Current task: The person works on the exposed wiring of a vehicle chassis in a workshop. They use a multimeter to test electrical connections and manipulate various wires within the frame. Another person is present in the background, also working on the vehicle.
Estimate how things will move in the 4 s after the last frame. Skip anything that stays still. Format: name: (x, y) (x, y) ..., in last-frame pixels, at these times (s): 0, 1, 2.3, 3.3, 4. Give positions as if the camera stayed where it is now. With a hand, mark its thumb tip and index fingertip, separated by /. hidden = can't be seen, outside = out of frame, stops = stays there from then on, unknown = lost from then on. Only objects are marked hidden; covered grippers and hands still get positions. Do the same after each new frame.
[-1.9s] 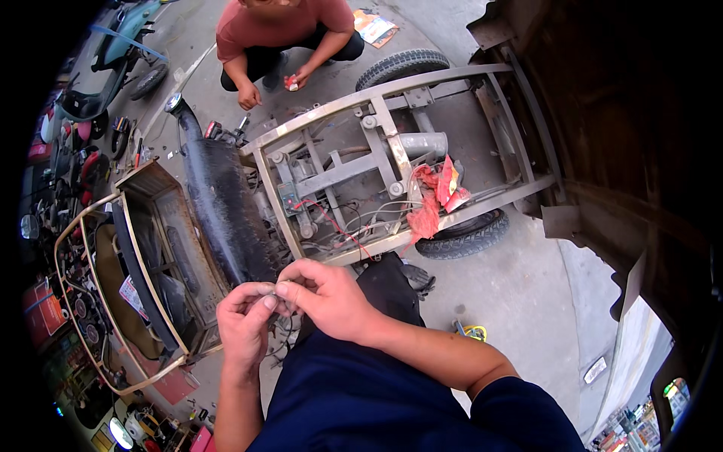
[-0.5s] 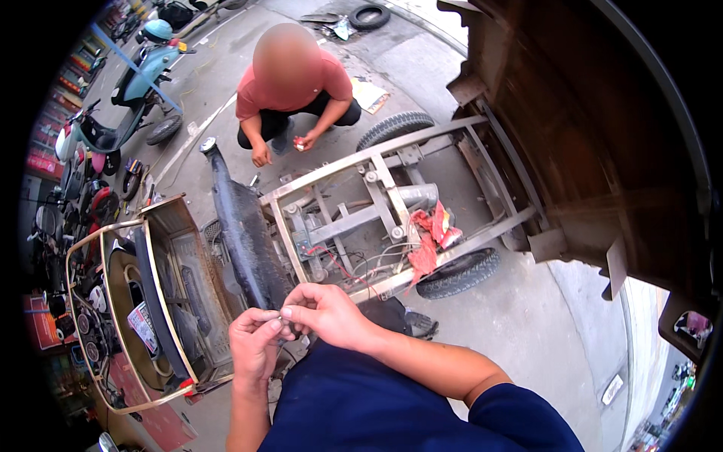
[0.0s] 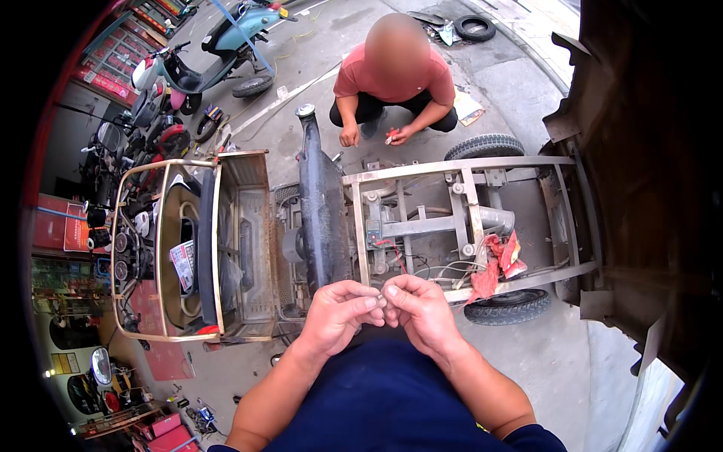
small glass tube fuse: (382, 295) (387, 290) hidden (440, 283) hidden
beige inline fuse holder with wire: hidden hidden (456, 276) (440, 273) hidden
left hand: (369, 299)/(376, 293) (378, 290)/(382, 284) (433, 288)/(437, 285) (437, 285)/(438, 284) (443, 285)/(443, 284)
right hand: (393, 288)/(386, 293) (396, 295)/(391, 285) (453, 287)/(455, 286) (441, 281)/(441, 280) (445, 279)/(446, 281)

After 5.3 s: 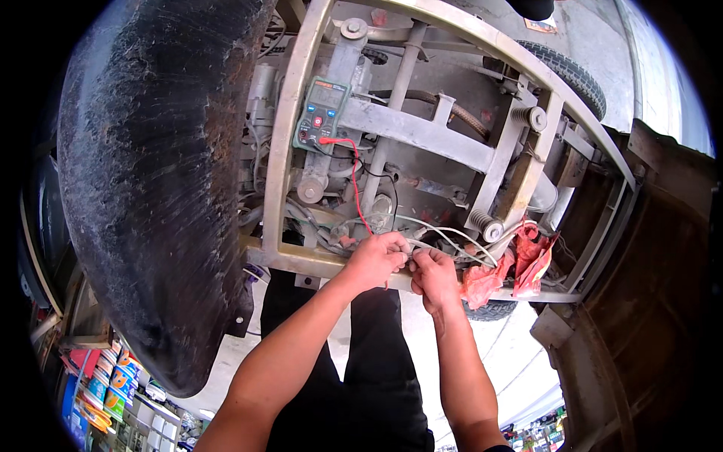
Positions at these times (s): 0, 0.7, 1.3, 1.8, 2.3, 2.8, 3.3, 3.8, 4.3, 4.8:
beige inline fuse holder with wire: (418, 245) (420, 251) (444, 261) stops
right hand: (417, 252)/(415, 261) (413, 255)/(417, 251) (408, 257)/(410, 250) (412, 252)/(414, 260) (444, 248)/(438, 241) (426, 243)/(422, 245) (421, 247)/(421, 252) (418, 253)/(419, 261) (416, 255)/(416, 261) (415, 265)/(413, 267)

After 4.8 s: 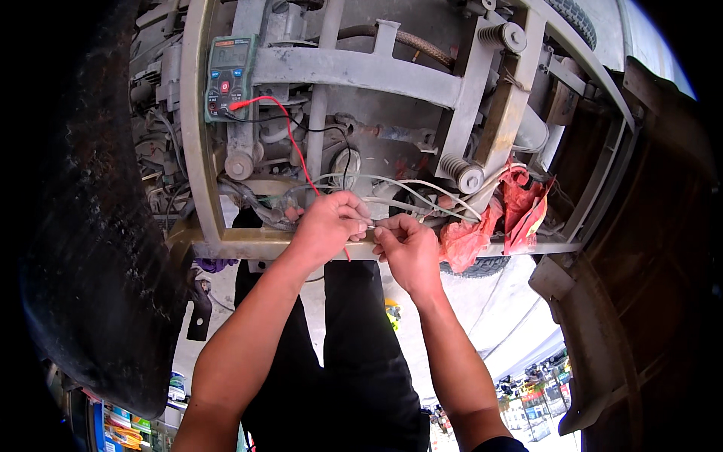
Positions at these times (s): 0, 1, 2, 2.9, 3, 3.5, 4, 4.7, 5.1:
beige inline fuse holder with wire: (416, 223) (416, 223) (389, 229) (380, 230) (380, 230) (386, 225) (386, 211) stops
left hand: (363, 225)/(366, 216) (366, 227)/(366, 210) (372, 222)/(373, 214) (375, 219)/(370, 218) (376, 218)/(370, 217) (380, 214)/(375, 209) (382, 211)/(379, 208) (377, 210)/(374, 203) (381, 212)/(374, 204)
right hand: (382, 230)/(380, 232) (427, 234)/(433, 224) (414, 217)/(407, 226) (403, 204)/(400, 214) (403, 203)/(400, 213) (402, 200)/(401, 212) (395, 197)/(395, 212) (405, 191)/(393, 209) (402, 192)/(393, 210)

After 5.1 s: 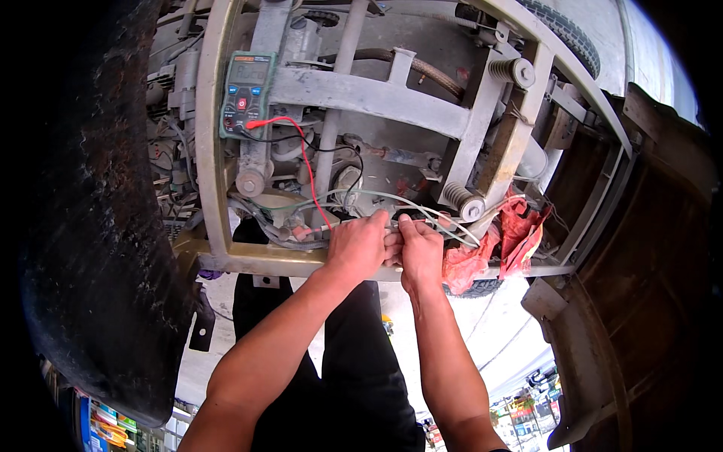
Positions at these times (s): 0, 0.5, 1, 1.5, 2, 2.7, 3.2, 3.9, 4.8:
beige inline fuse holder with wire: (392, 229) (394, 241) (394, 246) (359, 224) (359, 224) (359, 224) (359, 224) (359, 224) (383, 229)
beige plastic fuse holder cover: hidden hidden hidden (363, 135) (363, 135) (382, 215) (399, 298) (389, 262) (395, 240)
left hand: (385, 234)/(378, 226) (378, 236)/(377, 223) (378, 242)/(376, 225) (340, 251)/(332, 250) (282, 329)/(286, 320) (344, 346)/(342, 340) (397, 298)/(396, 288) (383, 265)/(388, 255) (366, 230)/(375, 221)
right hand: (405, 216)/(396, 233) (422, 242)/(415, 246) (416, 252)/(417, 247) (395, 302)/(396, 300) (347, 161)/(357, 146) (361, 256)/(365, 253) (394, 309)/(406, 298) (402, 271)/(406, 252) (400, 244)/(414, 241)

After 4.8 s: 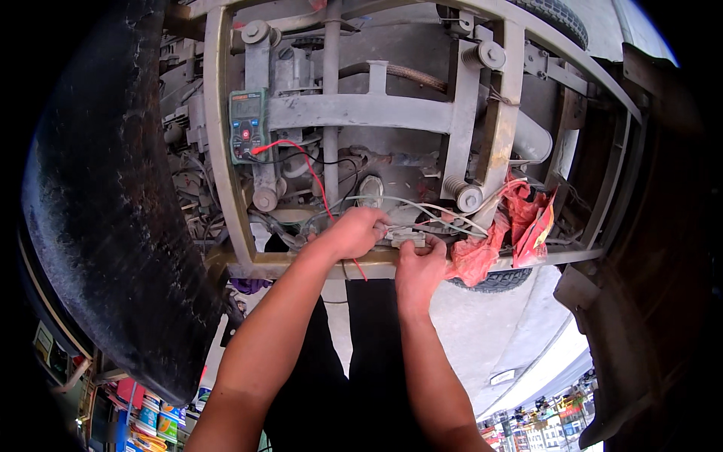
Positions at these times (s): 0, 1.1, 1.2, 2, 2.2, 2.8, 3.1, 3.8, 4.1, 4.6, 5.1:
left hand: (378, 232)/(387, 224) (384, 230)/(390, 229) (386, 231)/(390, 231) (390, 238)/(393, 237) (390, 239)/(393, 237) (392, 235)/(393, 230) (392, 238)/(393, 234) (396, 232)/(397, 228) (400, 231)/(400, 226) stops
right hand: (411, 242)/(426, 239) (411, 233)/(412, 227) (412, 235)/(410, 229) (419, 230)/(417, 228) (415, 234)/(415, 234) (414, 233)/(415, 233) (413, 235)/(414, 236) (412, 227)/(416, 232) (412, 229)/(413, 226) (406, 225)/(410, 229) (408, 224)/(410, 230)

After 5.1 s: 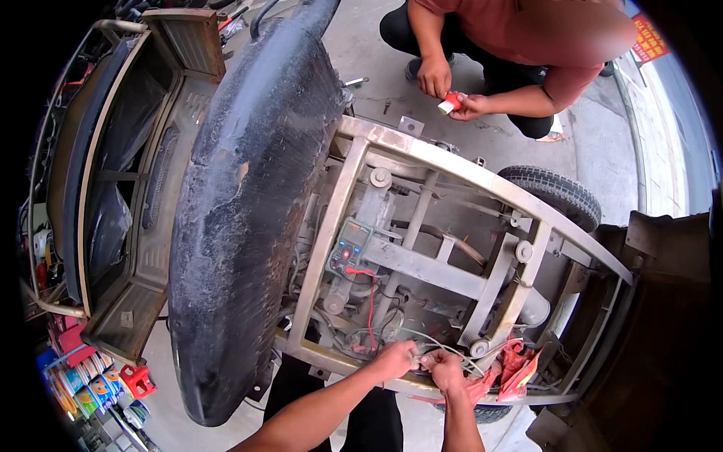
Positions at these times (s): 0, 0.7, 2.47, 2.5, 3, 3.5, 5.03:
left hand: (416, 365)/(412, 356) (419, 363)/(413, 356) (386, 372)/(385, 390) (388, 375)/(389, 388) outside (153, 444)/(152, 437) (105, 299)/(104, 293)
right hand: (421, 359)/(421, 363) (420, 362)/(421, 362) (445, 409)/(432, 416) (453, 409)/(442, 411) (456, 429)/(457, 426) (434, 421)/(435, 420) outside

